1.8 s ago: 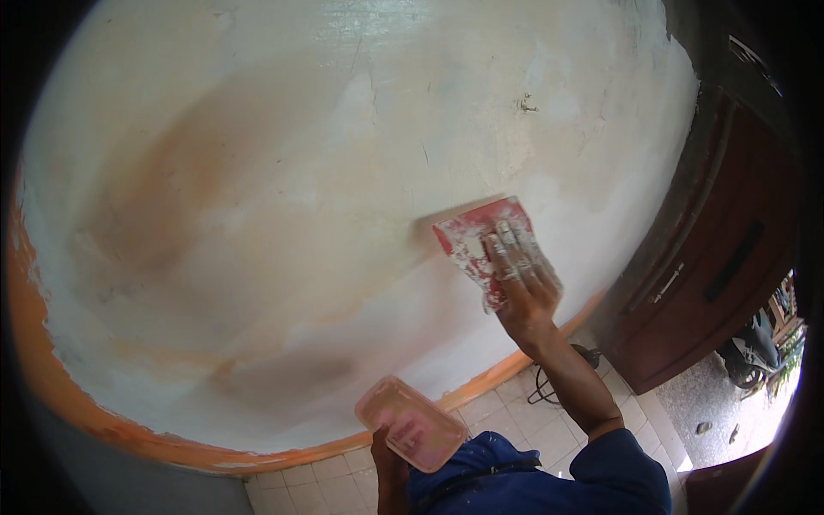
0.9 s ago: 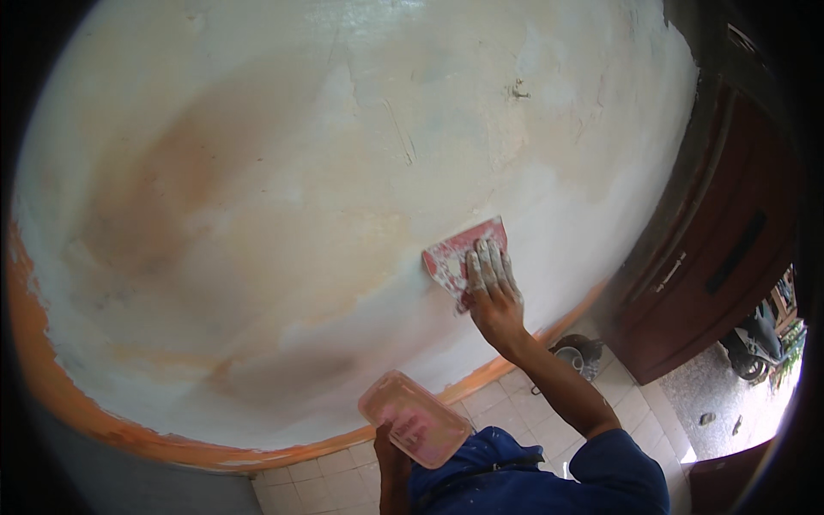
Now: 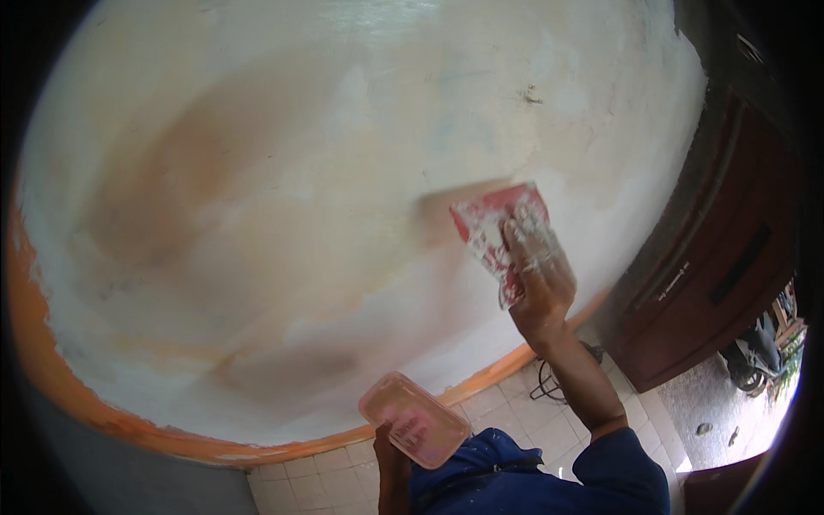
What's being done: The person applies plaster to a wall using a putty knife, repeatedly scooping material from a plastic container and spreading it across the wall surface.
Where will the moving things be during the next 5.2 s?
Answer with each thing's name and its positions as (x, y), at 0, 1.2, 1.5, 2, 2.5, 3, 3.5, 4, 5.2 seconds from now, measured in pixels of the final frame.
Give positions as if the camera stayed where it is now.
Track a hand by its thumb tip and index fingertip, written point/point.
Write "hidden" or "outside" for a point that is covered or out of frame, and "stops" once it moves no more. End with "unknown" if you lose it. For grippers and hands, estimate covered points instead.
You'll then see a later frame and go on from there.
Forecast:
red putty knife: (500, 229) (435, 117) (471, 213) (453, 156) (490, 262) (462, 205) (458, 136) (514, 262) (410, 43)
right hand: (509, 256)/(513, 224) (458, 148)/(448, 115) (481, 243)/(476, 220) (467, 209)/(460, 165) (500, 284)/(496, 265) (476, 246)/(467, 213) (480, 172)/(480, 136) (513, 290)/(520, 268) (435, 96)/(422, 43)

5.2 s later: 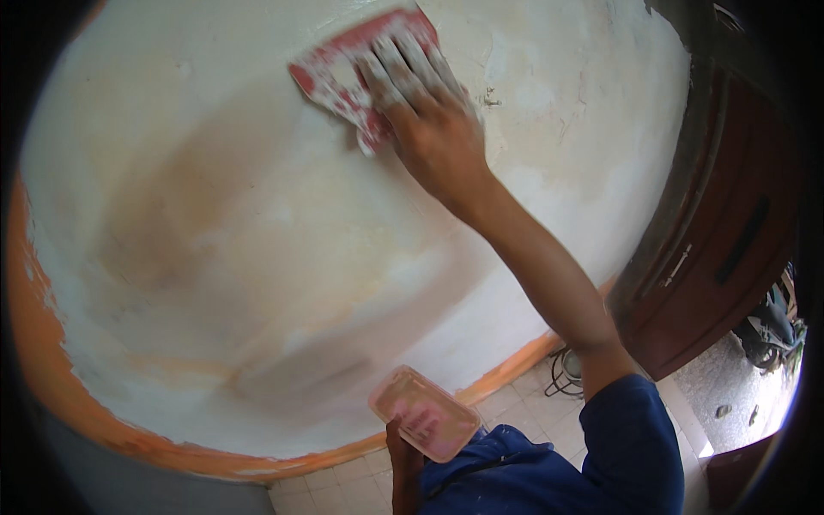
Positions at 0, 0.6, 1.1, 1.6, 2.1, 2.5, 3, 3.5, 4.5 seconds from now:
red putty knife: (364, 68) (439, 136) (517, 255) (435, 225) (461, 158) (523, 293) (545, 257) (512, 231) (485, 249)
right hand: (396, 115)/(374, 68) (471, 174)/(463, 139) (523, 269)/(520, 251) (445, 261)/(440, 231) (475, 193)/(476, 165) (525, 310)/(526, 291) (558, 287)/(556, 271) (512, 254)/(516, 234) (488, 272)/(483, 256)

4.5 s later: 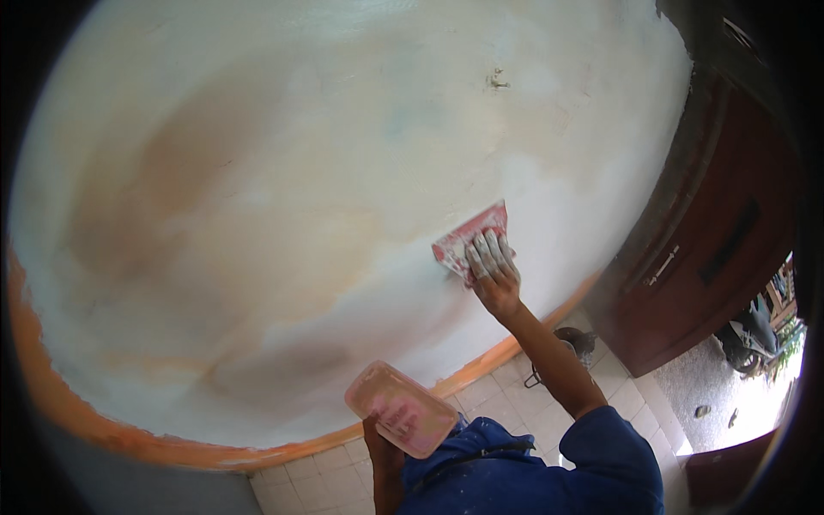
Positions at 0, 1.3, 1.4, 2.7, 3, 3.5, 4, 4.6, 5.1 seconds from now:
red putty knife: (472, 241) (484, 271) (493, 274) (507, 261) (501, 326) (504, 335) (477, 384) (456, 426) (418, 415)
pink plastic container: (400, 409) (410, 400) (409, 402) (416, 402) (417, 404) (413, 399) (388, 405) (390, 401) (410, 399)
left hand: (372, 412)/(384, 400) (379, 403)/(391, 392) (378, 403)/(391, 392) (389, 403)/(397, 392) (389, 404)/(399, 393) (378, 399)/(383, 381) (352, 430)/(358, 403) (354, 429)/(350, 403) (391, 423)/(382, 402)
right hand: (475, 264)/(471, 248) (491, 290)/(486, 275) (494, 288)/(489, 274) (518, 284)/(513, 266) (520, 349)/(520, 326) (519, 343)/(524, 320) (491, 399)/(510, 363) (474, 425)/(475, 415) (440, 426)/(436, 404)

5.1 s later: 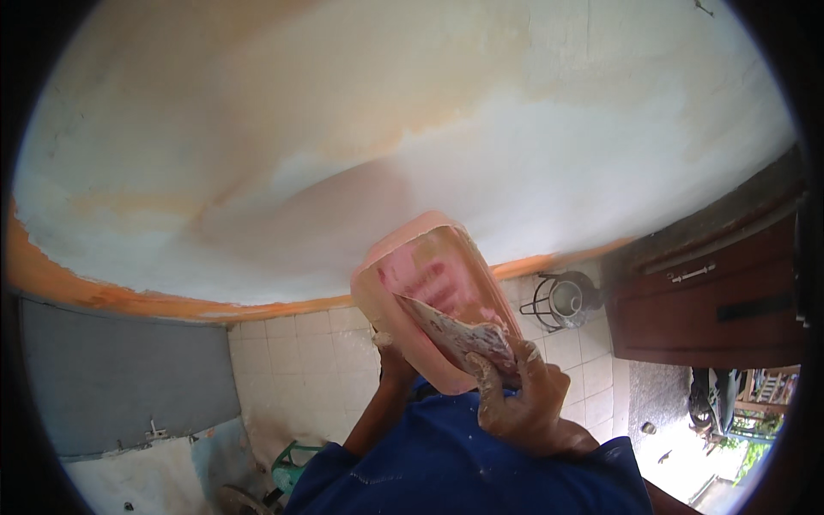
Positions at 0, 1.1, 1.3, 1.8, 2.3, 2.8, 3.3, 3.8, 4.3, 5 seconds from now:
red putty knife: (461, 337) (421, 338) (418, 342) (426, 345) (453, 357) (547, 235) (519, 164) (484, 127) (482, 126) (500, 111)
pink plastic container: (435, 299) (442, 308) (432, 309) (433, 308) (426, 300) (408, 301) (400, 303) (382, 300) stops
left hand: (406, 323)/(399, 292) (410, 344)/(407, 315) (406, 343)/(404, 313) (406, 338)/(403, 310) (379, 324)/(380, 297) (366, 296)/(370, 272) (362, 299)/(359, 277) (351, 297)/(343, 278) (335, 297)/(346, 280) (346, 298)/(351, 282)
right hand: (482, 359)/(490, 331) (447, 377)/(446, 351) (456, 381)/(448, 360) (465, 379)/(466, 361) (475, 399)/(485, 375) (567, 249)/(568, 216) (543, 169)/(541, 162) (518, 132)/(513, 126) (516, 126)/(506, 133) (539, 112)/(533, 125)

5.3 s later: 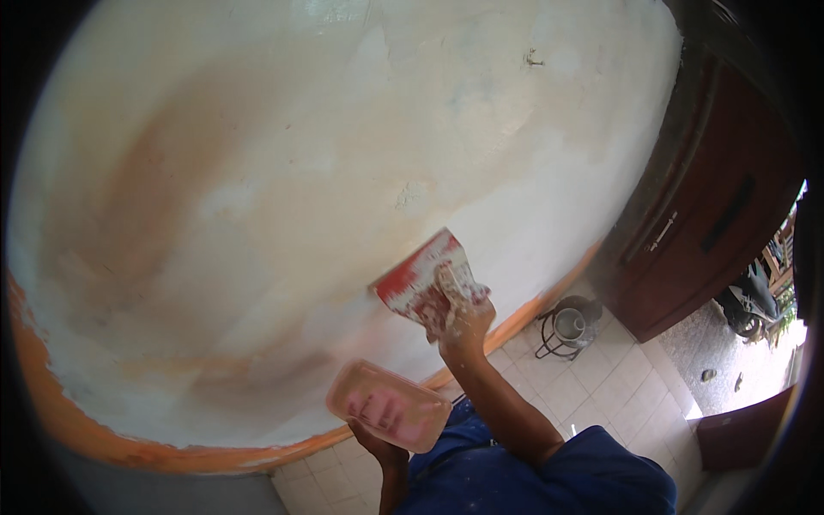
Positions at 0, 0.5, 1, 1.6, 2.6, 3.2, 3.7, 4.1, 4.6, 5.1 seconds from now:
red putty knife: (427, 281) (419, 250) (421, 254) (434, 296) (406, 250) (421, 248) (448, 328) (438, 207) (420, 259) (451, 318)
left hand: (355, 412)/(356, 399) (355, 419)/(358, 403) (351, 414)/(354, 400) (342, 416)/(347, 401) stops
right hand: (448, 272)/(451, 280) (440, 240)/(449, 254) (444, 251)/(454, 259) (453, 283)/(460, 297) (423, 248)/(430, 250) (447, 250)/(449, 248) (465, 315)/(463, 314) (471, 215)/(463, 218) (450, 258)/(450, 261) (462, 303)/(464, 307)

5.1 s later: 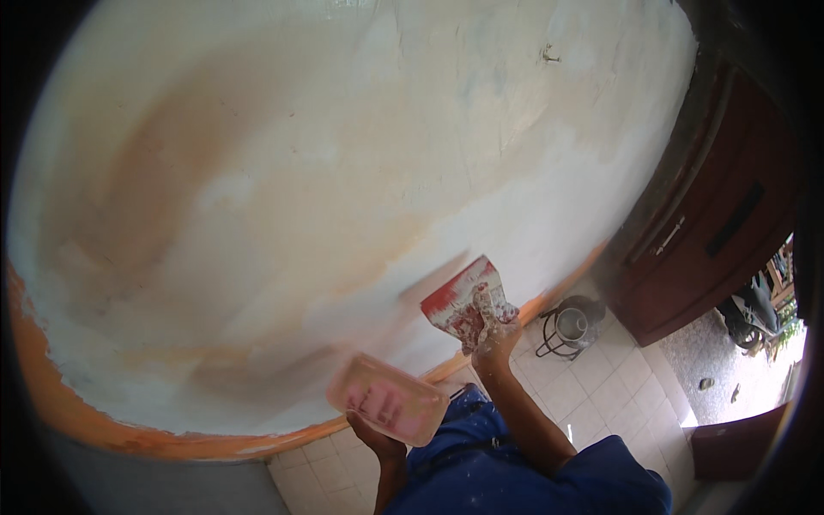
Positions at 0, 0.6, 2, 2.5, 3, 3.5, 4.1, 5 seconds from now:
red putty knife: (467, 301) (458, 299) (427, 215) (466, 251) (486, 297) (488, 227) (504, 175) (486, 271)
left hand: (347, 407)/(357, 391) (348, 411)/(354, 392) (355, 403)/(358, 387) (349, 404)/(356, 389) (350, 405)/(358, 388) (351, 405)/(359, 387) (365, 401)/(366, 384) (355, 406)/(363, 388)
right hand: (480, 286)/(480, 291) (470, 287)/(475, 295) (458, 216)/(463, 227) (491, 243)/(487, 243) (501, 281)/(496, 284) (507, 227)/(505, 231) (524, 176)/(523, 176) (501, 261)/(499, 269)

